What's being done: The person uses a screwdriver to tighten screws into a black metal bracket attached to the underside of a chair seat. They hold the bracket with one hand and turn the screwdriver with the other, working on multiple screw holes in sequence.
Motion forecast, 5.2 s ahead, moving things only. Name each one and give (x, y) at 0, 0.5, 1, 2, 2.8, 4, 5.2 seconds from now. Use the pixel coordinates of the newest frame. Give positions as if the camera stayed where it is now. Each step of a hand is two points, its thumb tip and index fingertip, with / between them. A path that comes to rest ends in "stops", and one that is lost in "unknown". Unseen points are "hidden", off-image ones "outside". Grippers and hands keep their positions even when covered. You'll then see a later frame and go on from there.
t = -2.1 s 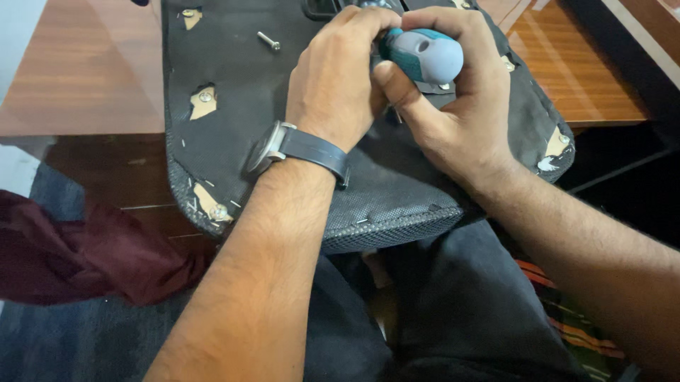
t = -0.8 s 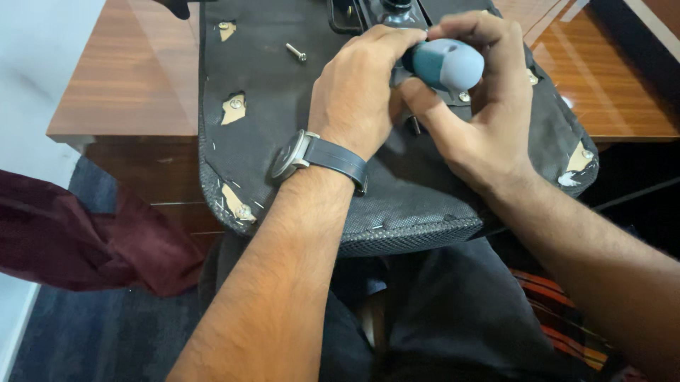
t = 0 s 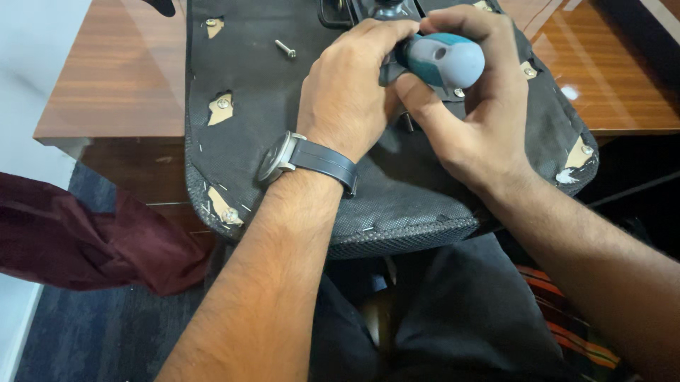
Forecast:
teal and grey screwdriver: (438, 58) (426, 55) (434, 63) (425, 64) (425, 64) (438, 69) (442, 67)
left hand: (401, 89)/(412, 23) (396, 87)/(410, 24) (401, 86)/(409, 24) (401, 86)/(409, 34) (401, 90)/(412, 20) (409, 90)/(410, 27) (410, 78)/(407, 28)

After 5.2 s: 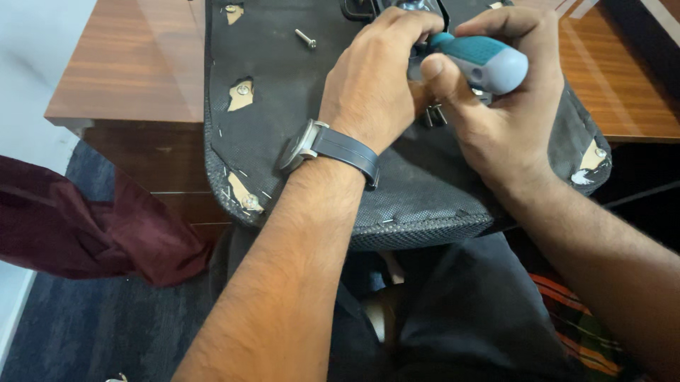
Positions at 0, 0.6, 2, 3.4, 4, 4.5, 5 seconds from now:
teal and grey screwdriver: (474, 62) (442, 53) (466, 53) (453, 62) (473, 60) (468, 61) (461, 55)
left hand: (435, 72)/(436, 21) (423, 75)/(439, 18) (431, 82)/(445, 21) (429, 75)/(441, 27) (428, 83)/(443, 26) (423, 82)/(445, 24) (429, 80)/(448, 14)
right hand: (425, 72)/(470, 35) (424, 89)/(463, 38) (428, 76)/(480, 21) (432, 97)/(463, 32) (435, 77)/(490, 31) (430, 83)/(478, 35) (436, 94)/(466, 34)

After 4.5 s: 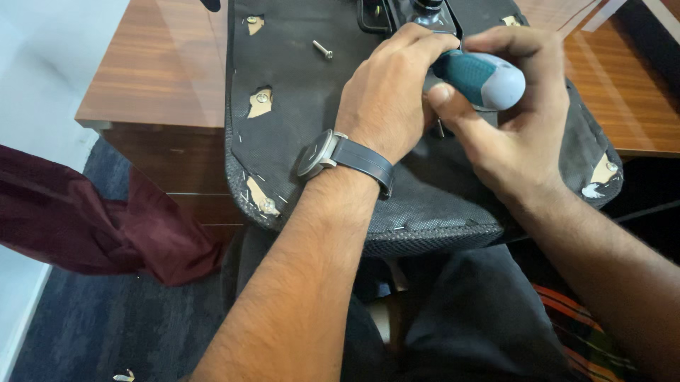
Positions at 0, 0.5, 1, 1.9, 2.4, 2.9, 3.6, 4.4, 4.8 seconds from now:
teal and grey screwdriver: (475, 76) (468, 70) (468, 72) (468, 70) (468, 74) (475, 75) (468, 66) (473, 60) (459, 69)
left hand: (432, 94)/(454, 41) (438, 92)/(457, 31) (437, 101)/(454, 33) (437, 101)/(452, 32) (433, 96)/(445, 41) (437, 91)/(449, 37) (441, 103)/(450, 32) (446, 94)/(458, 27) (446, 99)/(453, 35)
right hand: (438, 96)/(485, 52) (444, 107)/(473, 51) (444, 104)/(481, 53) (441, 96)/(478, 55) (439, 96)/(485, 49) (441, 92)/(488, 46) (444, 96)/(486, 47) (450, 95)/(485, 45) (446, 103)/(472, 45)

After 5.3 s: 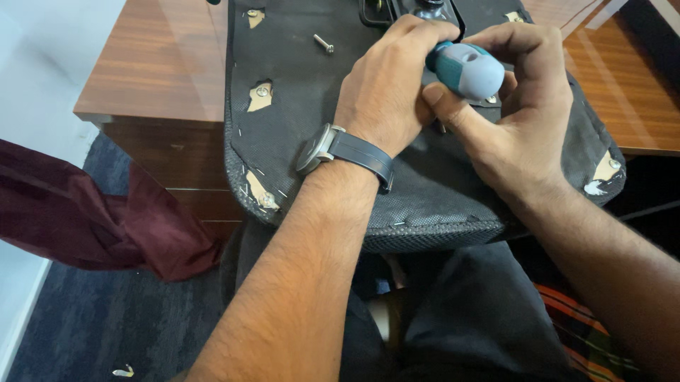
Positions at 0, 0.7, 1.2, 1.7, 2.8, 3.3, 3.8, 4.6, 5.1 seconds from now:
teal and grey screwdriver: (462, 69) (470, 68) (464, 71) (464, 71) (468, 54) (494, 61) (482, 64) (469, 65) (467, 59)
right hand: (437, 95)/(481, 52) (444, 99)/(472, 42) (442, 96)/(474, 52) (444, 95)/(474, 51) (441, 86)/(498, 37) (457, 80)/(501, 33) (462, 92)/(484, 38) (447, 98)/(481, 38) (446, 94)/(485, 38)

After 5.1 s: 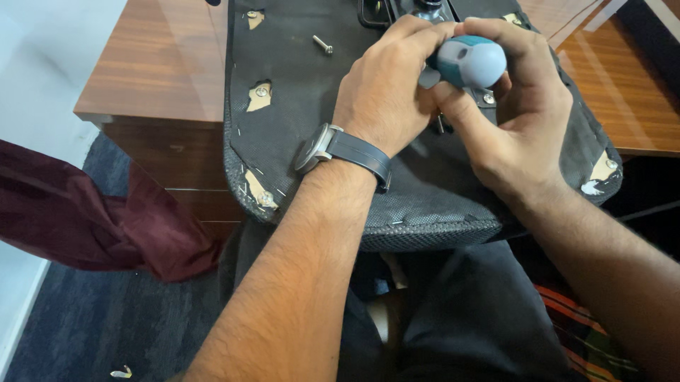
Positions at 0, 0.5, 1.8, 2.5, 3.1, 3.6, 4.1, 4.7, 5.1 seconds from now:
teal and grey screwdriver: (464, 60) (472, 61) (472, 57) (487, 61) (476, 64) (467, 56) (471, 64) (491, 64) (489, 54)
left hand: (446, 87)/(456, 27) (436, 96)/(460, 24) (438, 89)/(454, 26) (454, 87)/(461, 29) (440, 94)/(458, 29) (448, 86)/(454, 23) (443, 92)/(455, 36) (449, 78)/(461, 23) (454, 83)/(464, 18)
right hand: (444, 95)/(483, 39) (446, 89)/(494, 43) (439, 83)/(493, 36) (449, 82)/(486, 42) (453, 95)/(479, 40) (451, 95)/(482, 35) (443, 95)/(485, 39) (449, 77)/(494, 32) (452, 71)/(512, 35)

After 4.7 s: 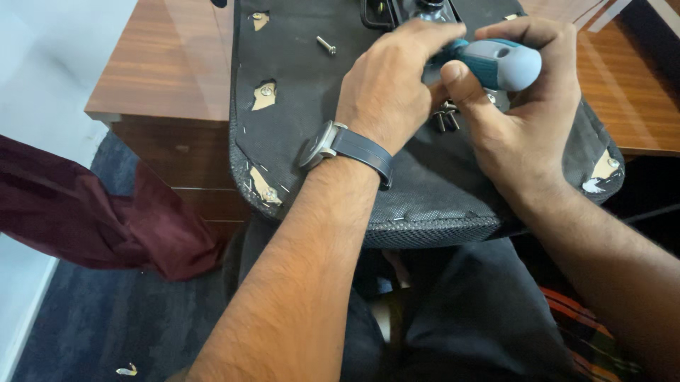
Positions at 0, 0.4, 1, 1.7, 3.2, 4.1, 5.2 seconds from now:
teal and grey screwdriver: (490, 63) (488, 53) (547, 27) (520, 40) (477, 127) (494, 101) (499, 97)
left hand: (449, 77)/(460, 22) (454, 82)/(464, 17) (359, 30)/outside (426, 73)/(435, 59) (419, 97)/(423, 99) (425, 85)/(434, 78) (430, 90)/(439, 80)
right hand: (449, 76)/(493, 30) (452, 70)/(510, 34) (534, 34)/(550, 27) (467, 77)/(525, 22) (436, 137)/(435, 94) (446, 118)/(454, 72) (445, 114)/(460, 67)

